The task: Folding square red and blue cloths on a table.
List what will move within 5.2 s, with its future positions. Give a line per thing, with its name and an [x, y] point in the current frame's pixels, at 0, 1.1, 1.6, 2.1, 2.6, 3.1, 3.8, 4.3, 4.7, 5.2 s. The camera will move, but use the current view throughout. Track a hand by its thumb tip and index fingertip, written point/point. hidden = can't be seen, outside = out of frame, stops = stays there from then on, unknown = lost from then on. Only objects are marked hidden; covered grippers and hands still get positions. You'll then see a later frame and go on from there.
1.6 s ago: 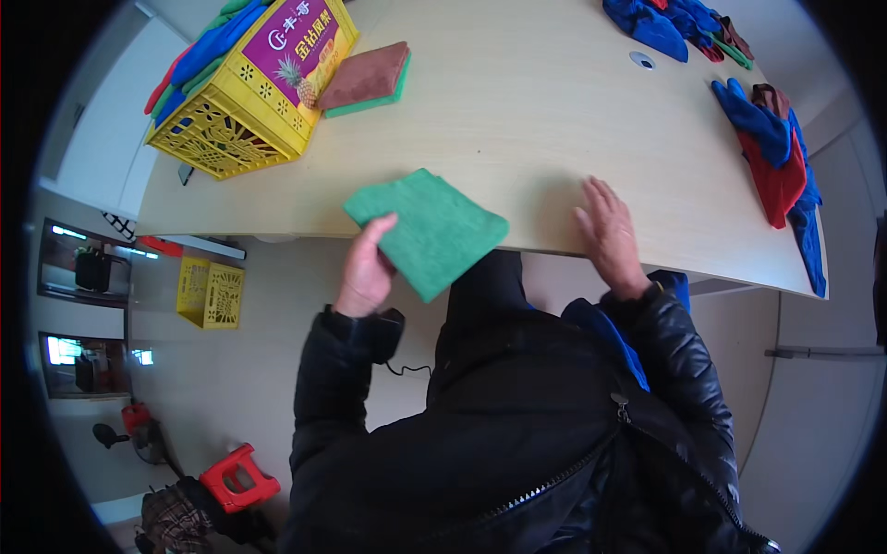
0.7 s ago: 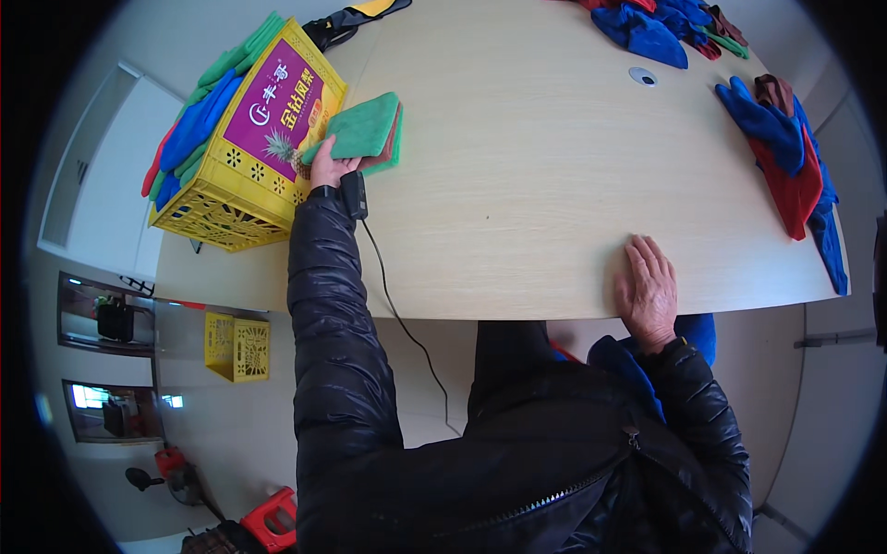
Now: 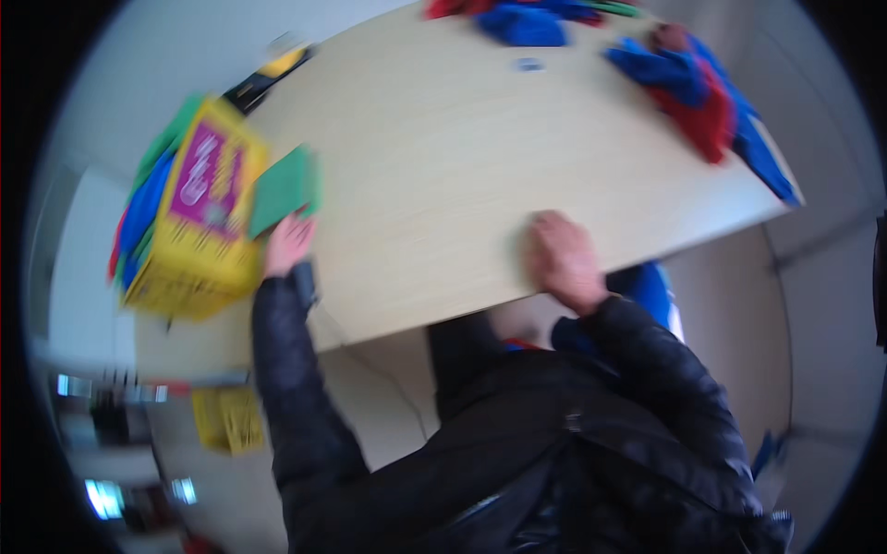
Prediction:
square red cloth: [703, 119] [651, 59] [495, 184] [537, 218] [557, 263] [527, 259] [412, 235] [400, 245] [414, 156] [506, 239]
crumpled blue cloth: [658, 68] [707, 84] [607, 126] stops
left hand: [289, 212]/[302, 215] [448, 285]/[442, 277] [449, 276]/[444, 270] [511, 236]/[499, 213] [500, 207]/[498, 184] [418, 186]/[420, 179] [254, 124]/[262, 113] [283, 158]/[279, 157] [289, 77]/[281, 75] [446, 312]/[451, 302]
right hand: [541, 254]/[540, 226] [588, 82]/[587, 81] [529, 194]/[532, 194] [569, 172]/[571, 170] [569, 177]/[551, 165] [613, 131]/[606, 134] [644, 44]/[636, 40] [654, 57]/[651, 53] [629, 6]/[622, 0] [637, 283]/[631, 281]

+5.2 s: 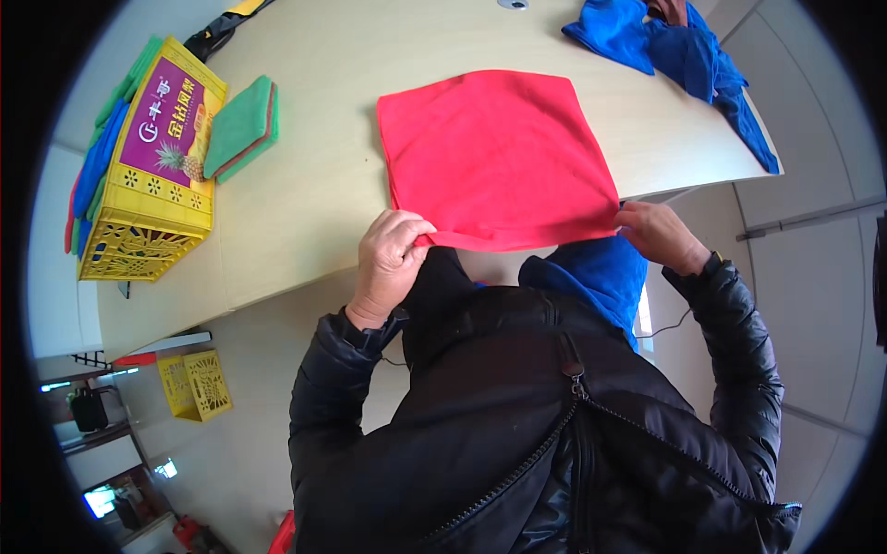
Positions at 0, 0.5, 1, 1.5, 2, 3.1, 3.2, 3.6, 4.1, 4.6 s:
square red cloth: [495, 159] [502, 151] [504, 147] [504, 146] [515, 151] [520, 66] [536, 44] [548, 106] [521, 26] [514, 100]
left hand: [422, 240]/[428, 227] [440, 216]/[436, 209] [453, 223]/[451, 214] [446, 211]/[450, 183] [430, 188]/[428, 179] [259, 12]/[263, 8] outside [204, 23]/outside outside outside
right hand: [627, 223]/[620, 220] [460, 228]/[461, 212] [471, 194]/[469, 194] [470, 210]/[469, 205] [503, 216]/[498, 199] [712, 86]/[699, 69] [731, 47]/[713, 28] [751, 40]/[718, 18] [751, 44]/[720, 23] [679, 146]/[656, 153]

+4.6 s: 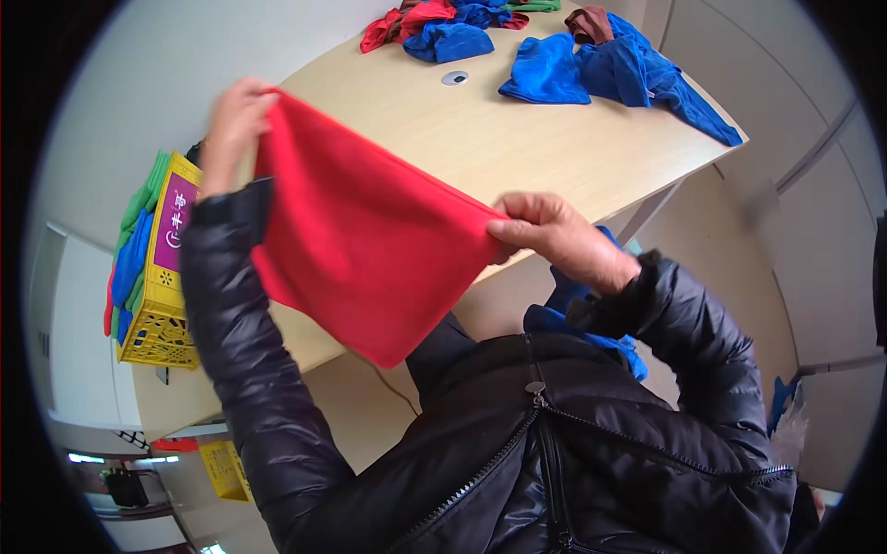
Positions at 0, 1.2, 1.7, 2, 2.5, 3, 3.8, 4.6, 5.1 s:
square red cloth: [367, 235] [423, 249] [415, 237] [418, 237] [412, 237] [414, 236] [420, 237] [383, 157] [431, 236]
left hand: [271, 92]/[274, 92] [337, 229]/[328, 220] [333, 204]/[321, 200] [357, 249]/[347, 232] [381, 338]/[373, 315] [389, 270]/[380, 244] [347, 256]/[336, 264] [276, 185]/[271, 175] [363, 311]/[358, 304]
right hand: [485, 225]/[478, 235] [534, 254]/[533, 263] [530, 246]/[532, 255] [522, 246]/[527, 242] [488, 282]/[478, 240] [429, 267]/[418, 228] [467, 181]/[477, 178] [469, 78]/[469, 68] [528, 230]/[523, 222]

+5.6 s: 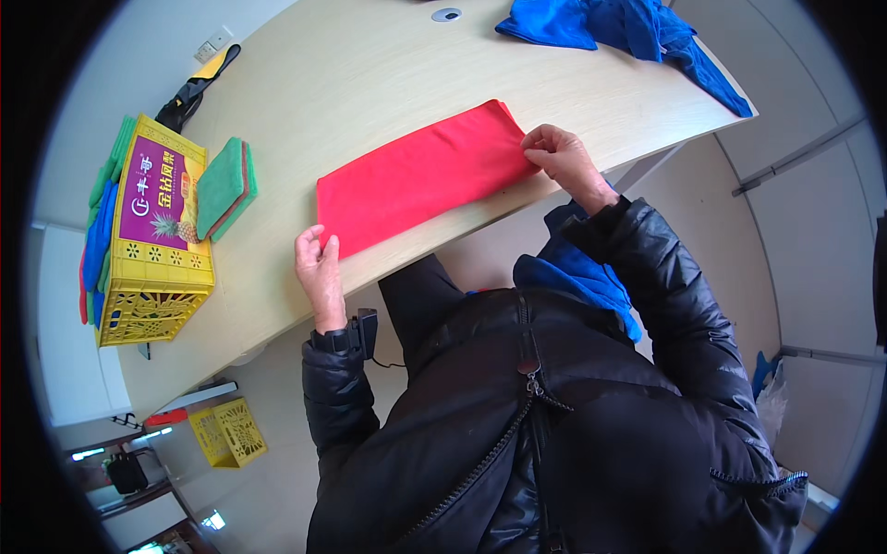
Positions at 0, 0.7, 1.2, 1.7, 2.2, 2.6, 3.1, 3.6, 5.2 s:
square red cloth: [423, 176] [428, 181] [431, 183] [429, 183] [428, 184] [425, 188] stops
left hand: [334, 237]/[323, 229] [342, 249]/[326, 233] [341, 250]/[325, 235] [427, 245]/[425, 216] [377, 261]/[373, 245] [373, 242]/[367, 242] [370, 255]/[365, 259] [378, 219]/[367, 199] [347, 276]/[342, 273]
right hand: [525, 151]/[520, 145] [538, 172]/[536, 162] [544, 176]/[540, 167] [463, 233]/[451, 211] [478, 215]/[473, 201] [467, 201]/[469, 194] [476, 203]/[474, 196] [439, 187]/[434, 151] unknown

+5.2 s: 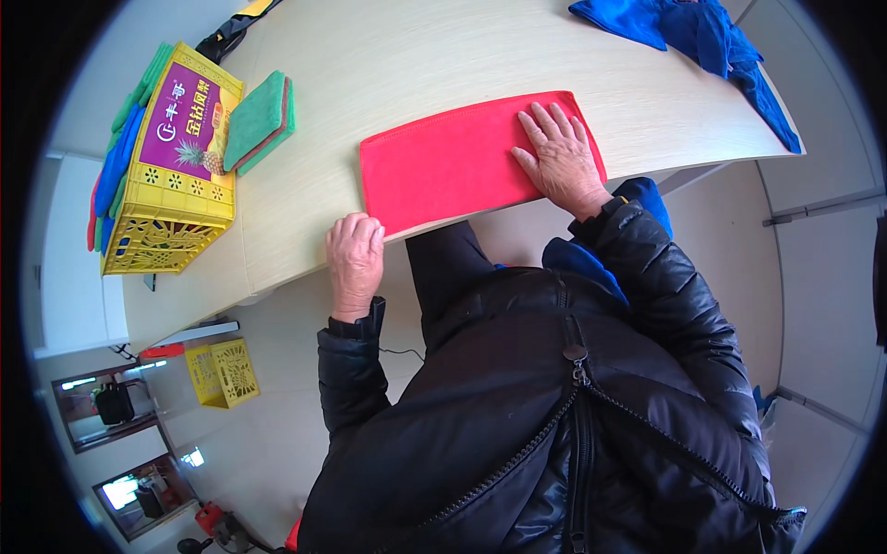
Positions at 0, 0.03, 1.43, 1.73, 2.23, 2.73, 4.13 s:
square red cloth: [474, 158] [474, 157] [473, 158] [455, 155] [473, 136] [496, 133] [483, 140]
left hand: [381, 228]/[377, 224] [378, 227]/[374, 224] [387, 176]/[382, 171] [358, 168]/[362, 155] [451, 95]/[453, 92] [530, 113]/[517, 120] [456, 210]/[469, 179]

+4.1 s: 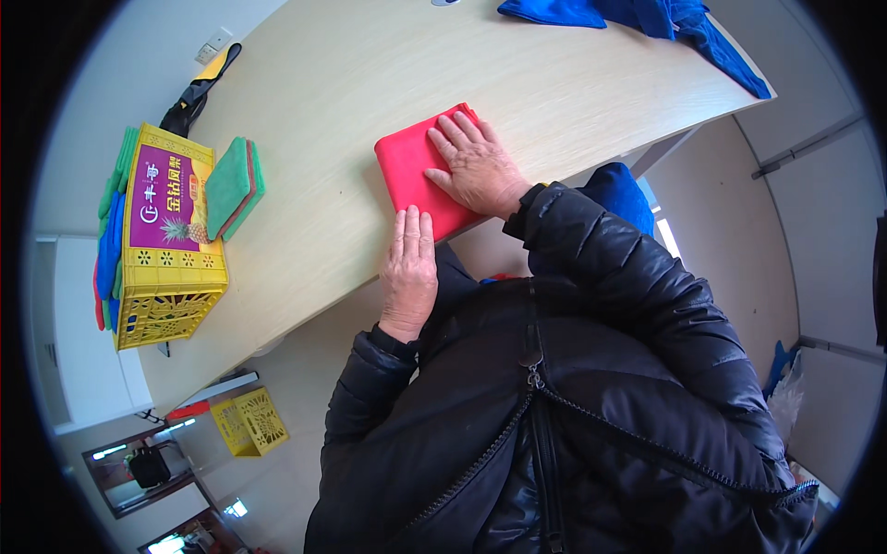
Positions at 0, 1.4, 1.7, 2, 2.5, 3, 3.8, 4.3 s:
square red cloth: [434, 169] [434, 187] [434, 187] [434, 187] [434, 187] [434, 187] [431, 175] [426, 172]
left hand: [419, 244]/[424, 213] [335, 371]/[368, 317] [393, 451]/[443, 418] [370, 542]/outside unknown

